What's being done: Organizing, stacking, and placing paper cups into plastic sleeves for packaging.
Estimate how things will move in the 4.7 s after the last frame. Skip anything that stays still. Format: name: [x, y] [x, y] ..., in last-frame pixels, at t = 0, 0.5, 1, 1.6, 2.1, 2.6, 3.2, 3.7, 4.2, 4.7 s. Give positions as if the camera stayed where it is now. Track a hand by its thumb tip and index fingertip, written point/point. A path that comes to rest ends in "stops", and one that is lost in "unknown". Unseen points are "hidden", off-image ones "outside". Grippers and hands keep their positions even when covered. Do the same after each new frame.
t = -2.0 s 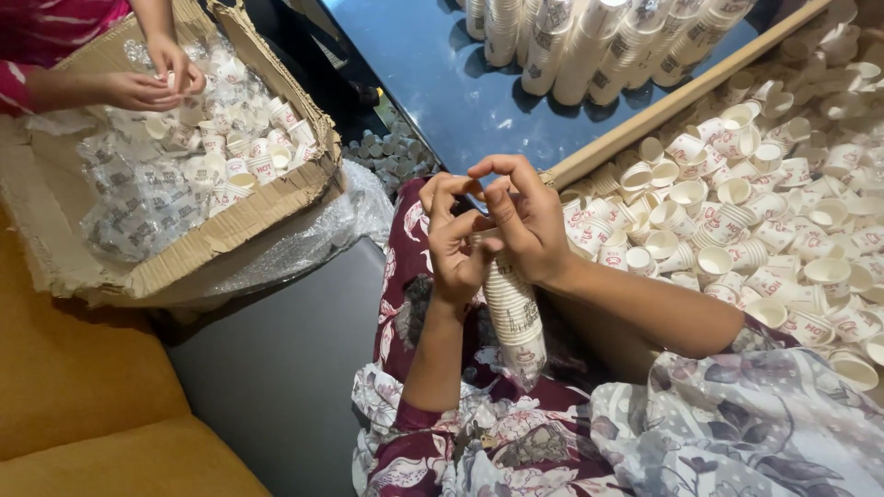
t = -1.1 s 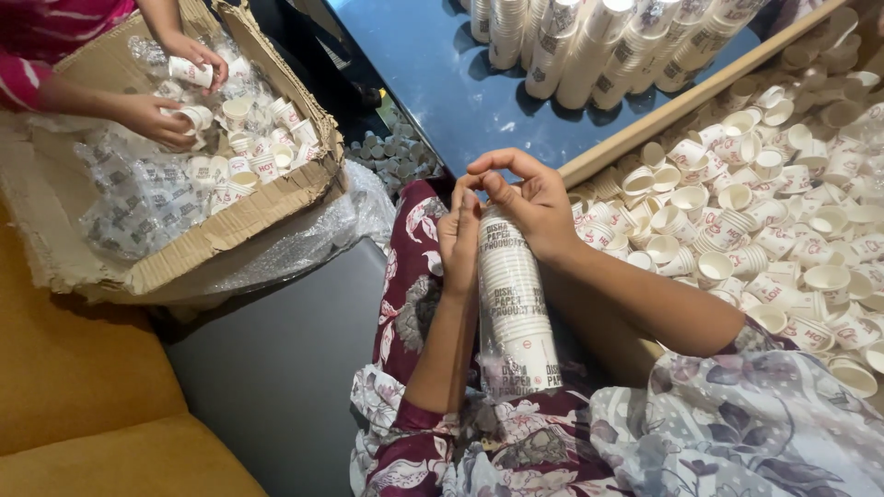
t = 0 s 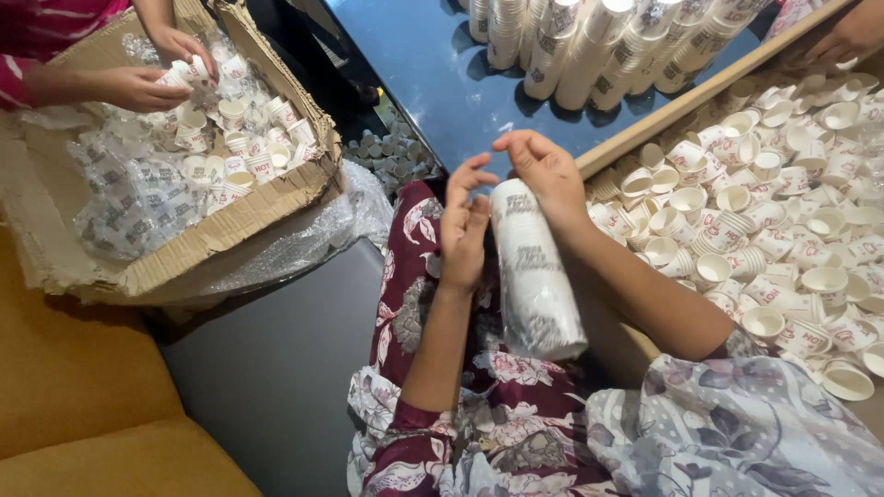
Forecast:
plastic-sleeved stack of paper cups: [533, 269] [508, 229] [459, 85] [509, 38] [528, 30] stops
stack of white paper cups with red print: hidden hidden hidden hidden hidden [636, 206] [642, 178] [661, 189] [670, 174] [611, 168]
left hand: [477, 196]/[497, 179] [548, 211]/[509, 168] [496, 102]/[466, 76] [515, 76]/[482, 48] [644, 172]/[642, 142] [630, 219]/[634, 182] [649, 208]/[643, 167] [665, 207]/[655, 176] [653, 199]/[648, 171] [621, 174]/[625, 154]
right hand: [517, 142]/[498, 150] [545, 131]/[522, 131] [617, 150]/[609, 141] [663, 178]/[666, 169] [563, 240]/[565, 204] [614, 224]/[615, 197] [736, 173]/[702, 153] [740, 152]/[698, 142] [707, 168]/[708, 143] [624, 153]/[625, 110]

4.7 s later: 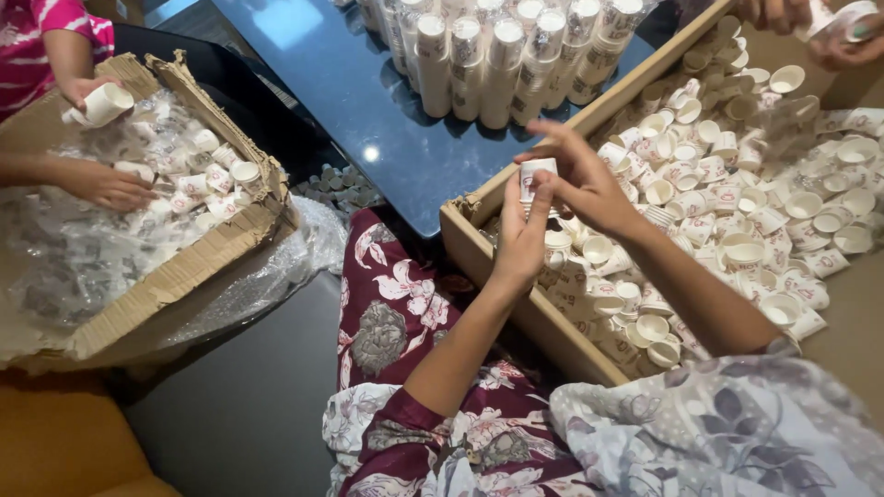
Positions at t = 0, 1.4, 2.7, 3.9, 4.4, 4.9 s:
stack of white paper cups with red print: [537, 182] [597, 196] [584, 199] [573, 197] stops
left hand: [546, 187]/[549, 168] [612, 203]/[597, 171] [594, 201]/[581, 183] [578, 196]/[567, 179] [584, 198]/[577, 175] [579, 200]/[578, 188]
right hand: [545, 168]/[540, 128] [559, 277]/[542, 262] [651, 198]/[660, 206] [644, 152]/[640, 130] [629, 139]/[605, 122] [574, 169]/[584, 166]

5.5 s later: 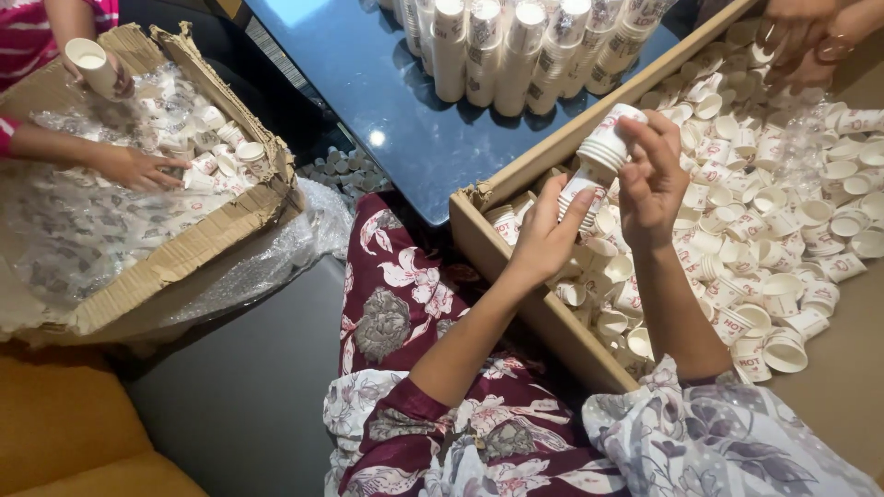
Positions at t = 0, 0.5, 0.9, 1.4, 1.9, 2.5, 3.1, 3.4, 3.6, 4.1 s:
stack of white paper cups with red print: [583, 197] [574, 181] [571, 193] [587, 182] [592, 191] [607, 207] [601, 194] [597, 195] [604, 201] [600, 179]
short stack of paper cups: hidden hidden hidden hidden [616, 192] [643, 145] hidden hidden hidden hidden
short stack of paper cups: hidden hidden hidden hidden hidden hidden hidden [626, 179] [674, 141] hidden
left hand: [589, 192]/[582, 178] [572, 185]/[554, 160] [577, 187]/[579, 177] [592, 185]/[577, 163] [598, 193]/[587, 175] [613, 204]/[607, 188] [608, 184]/[607, 166] [600, 179]/[599, 164] [603, 186]/[602, 174] [597, 179]/[593, 143]
right hand: [639, 166]/[636, 123] [584, 185]/[597, 143] [583, 202]/[607, 134] [554, 216]/[557, 201] [617, 209]/[618, 175] [652, 178]/[663, 113] [626, 169]/[629, 143] [616, 181]/[620, 161] [689, 137]/[679, 116] [600, 165]/[600, 151]

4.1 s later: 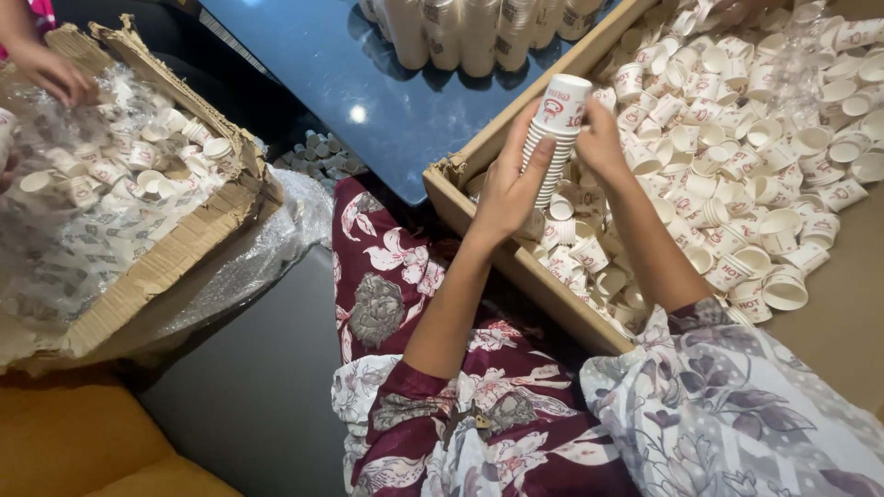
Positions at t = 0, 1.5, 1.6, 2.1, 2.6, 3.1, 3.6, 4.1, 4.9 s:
stack of white paper cups with red print: [552, 138] [587, 179] [585, 178] [551, 127] [565, 138] [588, 172] [590, 149] [366, 55] [413, 80]
left hand: [547, 139]/[541, 100] [590, 200]/[581, 152] [594, 198]/[584, 138] [533, 137]/[528, 84] [541, 142]/[547, 96] [590, 194]/[584, 114] [578, 189]/[569, 113] [388, 95]/[325, 65] [418, 112]/[375, 66]
right hand: [561, 120]/[561, 105] [606, 136]/[589, 135] [642, 109]/[596, 102] [538, 202]/[528, 173] [612, 123]/[607, 97] [645, 122]/[618, 83] [665, 109]/[655, 56] [770, 127]/[786, 117] [761, 161]/[763, 142]

